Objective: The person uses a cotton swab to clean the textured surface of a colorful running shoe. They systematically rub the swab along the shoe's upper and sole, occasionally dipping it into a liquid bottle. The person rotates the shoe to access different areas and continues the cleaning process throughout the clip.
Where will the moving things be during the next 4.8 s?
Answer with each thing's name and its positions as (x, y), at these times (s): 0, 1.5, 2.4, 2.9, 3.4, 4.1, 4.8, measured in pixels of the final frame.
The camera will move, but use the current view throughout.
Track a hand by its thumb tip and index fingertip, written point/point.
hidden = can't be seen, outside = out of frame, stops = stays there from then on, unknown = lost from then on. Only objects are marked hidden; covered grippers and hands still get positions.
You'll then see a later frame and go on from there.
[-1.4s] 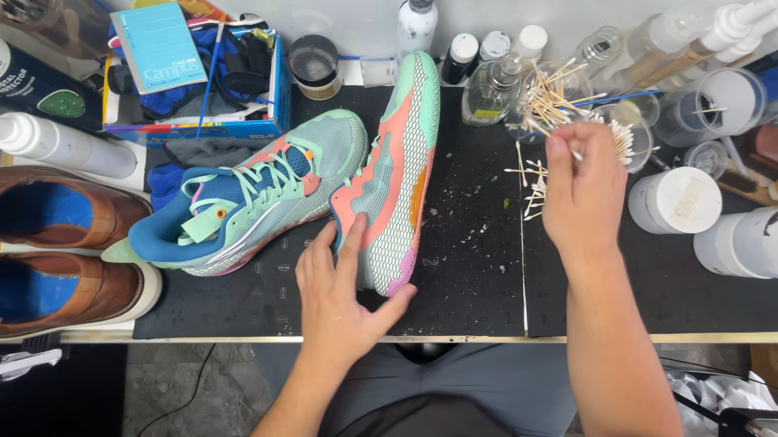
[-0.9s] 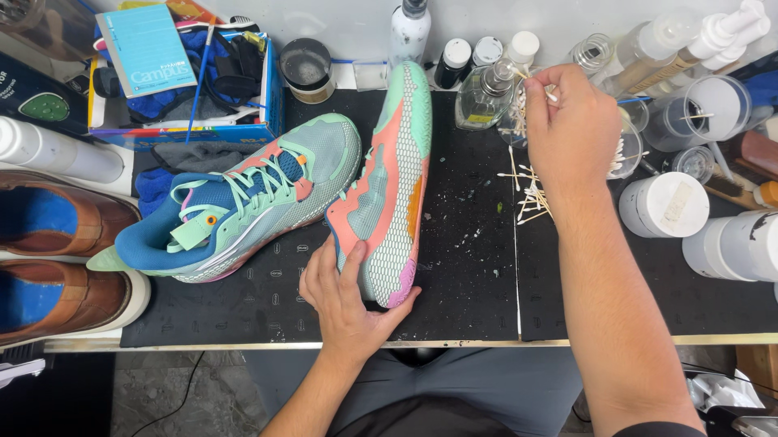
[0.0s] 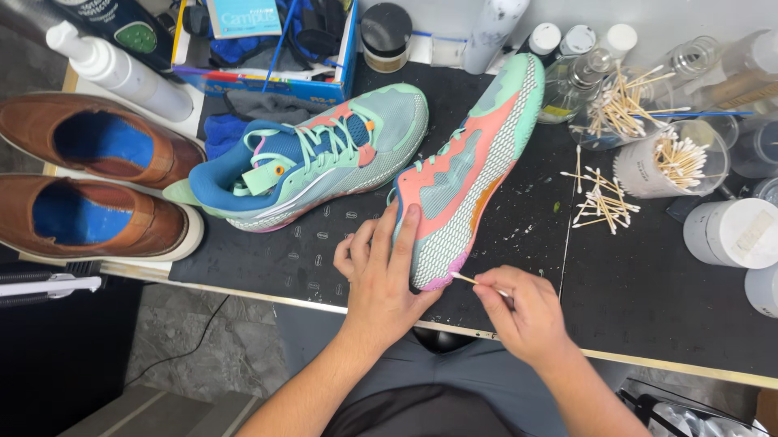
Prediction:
mint and coral running shoe: (468, 176) (486, 203) stops
wooden cotton swab: (479, 284) (571, 312) (559, 315) (568, 314) (571, 312) (557, 311) (562, 313)
left hand: (439, 293)/(411, 211) (521, 256)/(554, 230) (518, 257)/(553, 229) stops
right hand: (476, 287)/(483, 278) (563, 302)/(572, 297) (549, 304)/(558, 299) (560, 302)/(569, 298) (563, 300)/(570, 297) (549, 304)/(560, 298) (554, 302)/(564, 297)

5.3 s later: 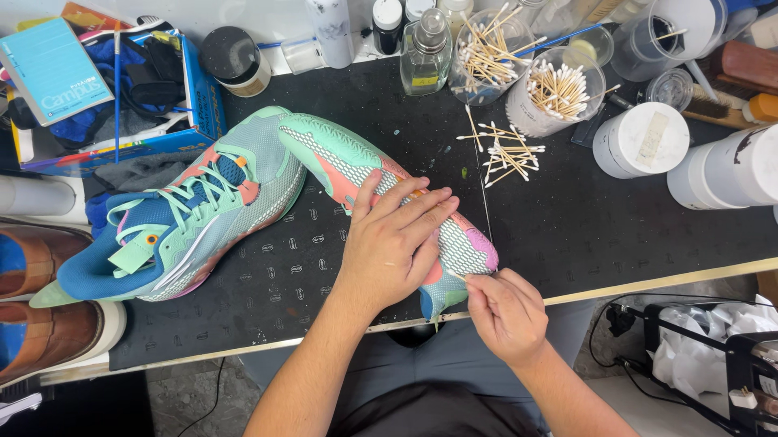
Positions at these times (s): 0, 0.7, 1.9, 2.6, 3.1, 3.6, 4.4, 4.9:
mint and coral running shoe: (387, 203) (380, 220) (381, 254) (382, 254) (382, 254) (380, 253) (377, 232) (376, 235)
wooden cotton swab: (470, 282) (506, 262) (502, 259) (493, 265) (502, 249) (497, 241) (476, 35) (511, 195)
left hand: (433, 238)/(453, 202) (441, 249)/(450, 205) (443, 326)/(437, 211) (441, 325)/(437, 208) (442, 325)/(438, 208) (441, 326)/(439, 208) (447, 292)/(427, 181) (445, 297)/(431, 183)
right hand: (471, 278)/(474, 275) (499, 253)/(502, 247) (493, 258)/(494, 251) (488, 265)/(489, 257) (491, 249)/(496, 243) (487, 242)/(493, 235) (468, 26)/(479, 34) (508, 193)/(503, 188)

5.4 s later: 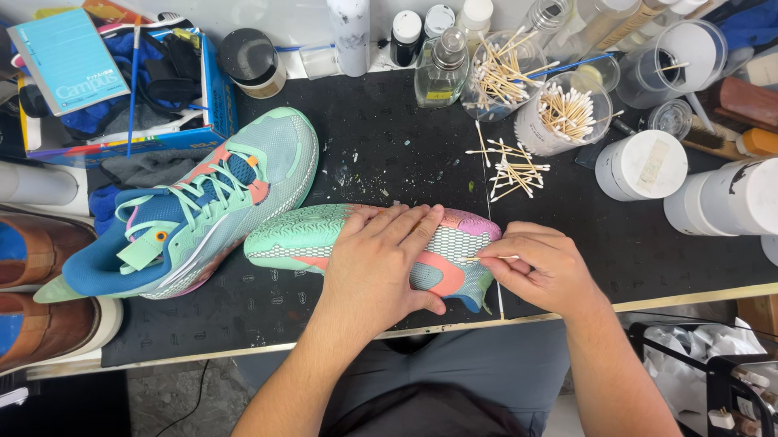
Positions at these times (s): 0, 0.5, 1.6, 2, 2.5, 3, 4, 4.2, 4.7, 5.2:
mint and coral running shoe: (379, 249) (377, 249) (384, 252) (382, 251) (383, 252) (384, 251) (382, 251) (383, 251) (402, 256) (380, 221)
wooden cotton swab: (492, 259) (494, 252) (491, 253) (493, 249) (496, 249) (486, 236) (486, 252) (486, 235) (506, 237) (455, 268)
left hand: (438, 318)/(437, 205) (439, 320)/(436, 206) (419, 293)/(407, 211) (421, 293)/(408, 210) (421, 293)/(408, 210) (420, 291)/(408, 212) (423, 290)/(408, 213) (422, 291)/(409, 214) (431, 315)/(434, 241) (419, 289)/(347, 215)
right hand: (486, 261)/(484, 250) (485, 251)/(484, 243) (490, 259)/(488, 248) (485, 251)/(485, 241) (486, 246)/(486, 238) (477, 242)/(479, 230) (477, 253)/(477, 243) (476, 243)/(478, 234) (501, 241)/(501, 235) (462, 273)/(459, 268)

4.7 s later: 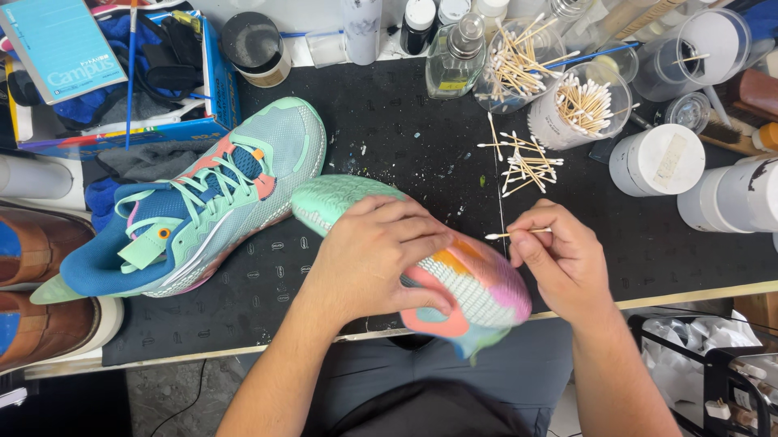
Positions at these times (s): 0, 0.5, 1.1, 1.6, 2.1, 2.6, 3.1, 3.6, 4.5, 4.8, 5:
mint and coral running shoe: (413, 252) (391, 217) (383, 205) (384, 202) (386, 203) (386, 202) (385, 202) (387, 200) (386, 199) (385, 201) (378, 200)
wooden cotton swab: (518, 233) (464, 264) (410, 262) (395, 268) (394, 271) (391, 270) (392, 272) (388, 276) (525, 184) hidden hidden
wooden cotton swab: hidden hidden hidden hidden hidden hidden hidden hidden hidden (519, 189) (514, 167)
left hand: (443, 313)/(446, 238) (431, 286)/(357, 210) (378, 306)/(361, 220) (378, 302)/(351, 261) (377, 299)/(349, 260) (376, 298)/(350, 260) (376, 298)/(350, 259) (377, 294)/(350, 258) (391, 291)/(355, 256) stops
right hand: (513, 238)/(514, 232) (471, 269)/(468, 265) (404, 268)/(400, 255) (393, 275)/(389, 261) (392, 277)/(388, 266) (388, 275)/(382, 264) (390, 275)/(385, 262) (387, 281)/(383, 269) (524, 193)/(520, 182) (517, 191)/(513, 187) (503, 173)/(507, 166)

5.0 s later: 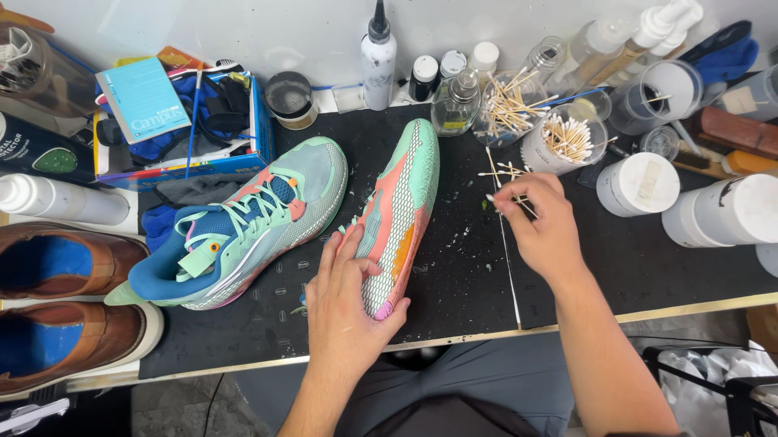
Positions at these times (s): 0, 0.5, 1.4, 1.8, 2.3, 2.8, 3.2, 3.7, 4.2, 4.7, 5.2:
wooden cotton swab: (508, 199) (504, 76) (434, 267) (426, 274) (422, 271) (418, 273) (421, 273) (422, 270) (422, 269) (419, 261) (460, 214)
right hand: (499, 204)/(503, 198) (496, 78)/(494, 68) (435, 262)/(434, 260) (422, 274)/(431, 273) (415, 274)/(424, 271) (409, 274)/(420, 272) (414, 273)/(422, 269) (417, 271)/(423, 266) (421, 268)/(427, 262) (412, 264)/(422, 258) (453, 212)/(464, 216)

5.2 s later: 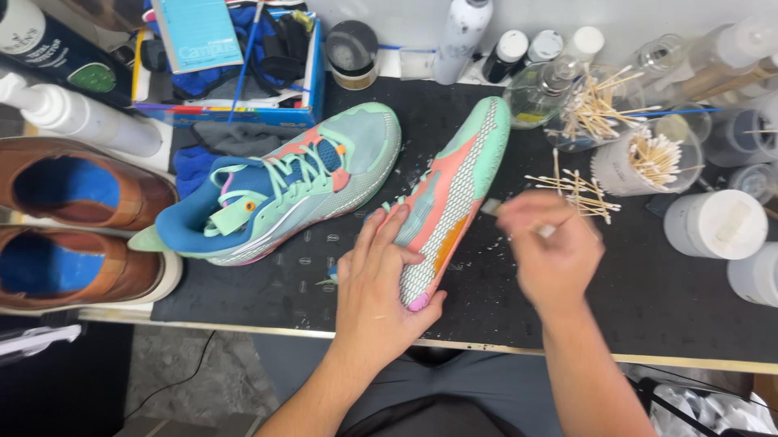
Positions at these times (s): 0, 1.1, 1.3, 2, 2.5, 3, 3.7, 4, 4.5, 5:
wooden cotton swab: (520, 218) (490, 261) (465, 271) (461, 257) (459, 259) (459, 260) (458, 265) (455, 260) (453, 264) (451, 271)
left hand: (436, 301)/(413, 260) (441, 300)/(420, 238) (441, 299)/(418, 239) (439, 300)/(417, 239) (436, 299)/(418, 242) (437, 298)/(417, 239) (439, 300)/(426, 245) stops
right hand: (512, 215)/(524, 222) (486, 263)/(495, 258) (458, 274)/(459, 266) (452, 265)/(453, 257) (450, 265)/(452, 257) (447, 263)/(450, 254) (457, 273)/(451, 259) (454, 272)/(451, 259) stops

